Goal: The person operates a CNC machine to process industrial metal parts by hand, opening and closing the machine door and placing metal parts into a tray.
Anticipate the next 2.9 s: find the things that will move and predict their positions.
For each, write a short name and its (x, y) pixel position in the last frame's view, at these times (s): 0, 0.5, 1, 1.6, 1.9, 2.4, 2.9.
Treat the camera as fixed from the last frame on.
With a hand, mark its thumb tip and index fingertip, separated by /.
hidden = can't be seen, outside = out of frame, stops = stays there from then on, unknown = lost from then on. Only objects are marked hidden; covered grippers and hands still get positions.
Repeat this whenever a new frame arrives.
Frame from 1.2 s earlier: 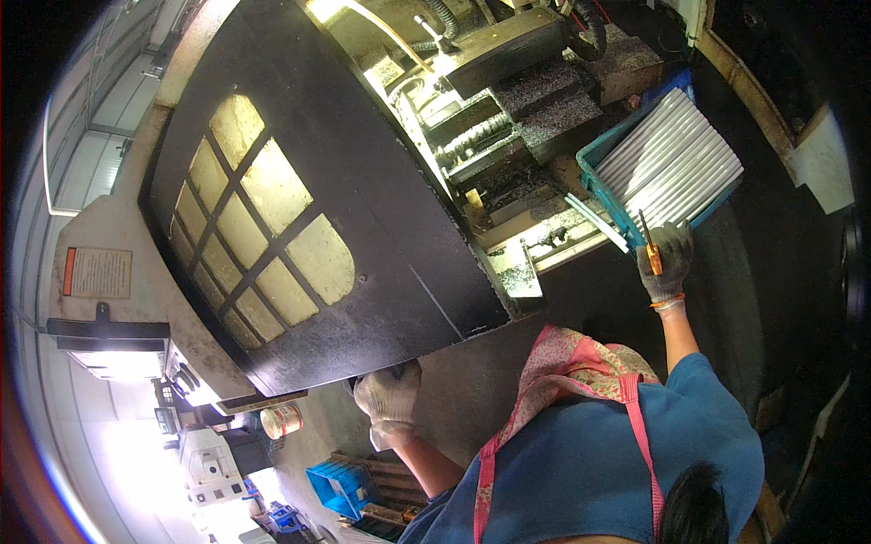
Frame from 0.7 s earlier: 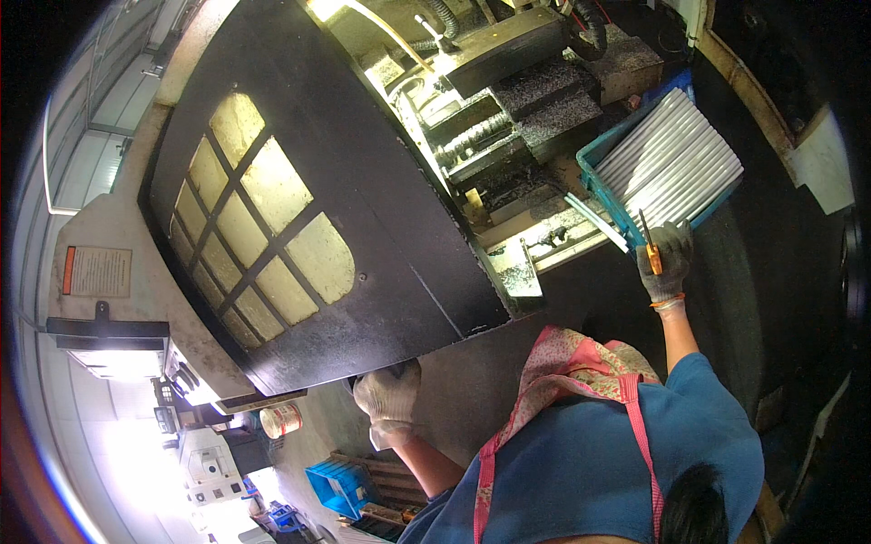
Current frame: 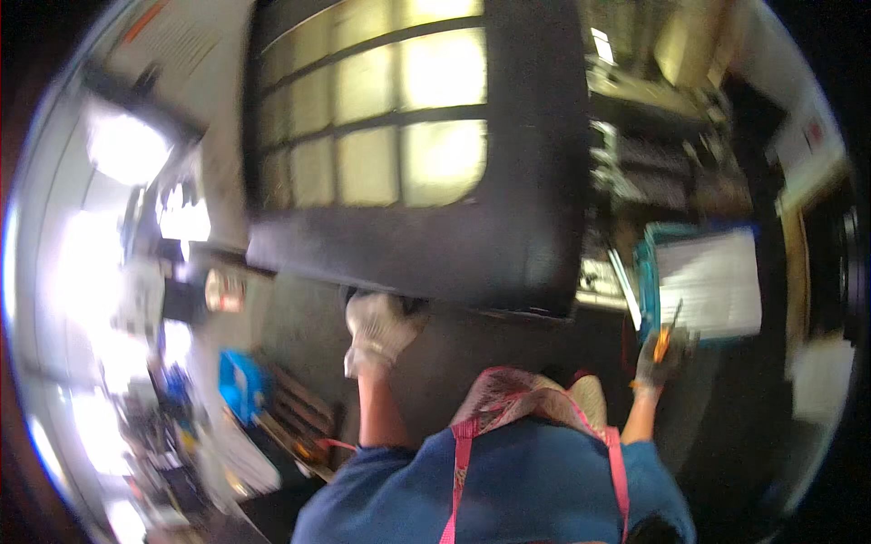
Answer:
orange-handled metal hand tool: (666, 337) (672, 334) (680, 329) stops
left hand: (423, 304)/(408, 299) (432, 303)/(412, 310) (444, 308)/(423, 314) (450, 307)/(432, 304) (452, 306)/(426, 310) (447, 303)/(427, 311) (465, 298)/(446, 297)
right hand: (655, 329)/(665, 328) (665, 326)/(676, 327) (673, 321)/(692, 322) (676, 318)/(693, 326) (672, 317)/(691, 324) (673, 313)/(687, 321) (666, 315)/(690, 320)

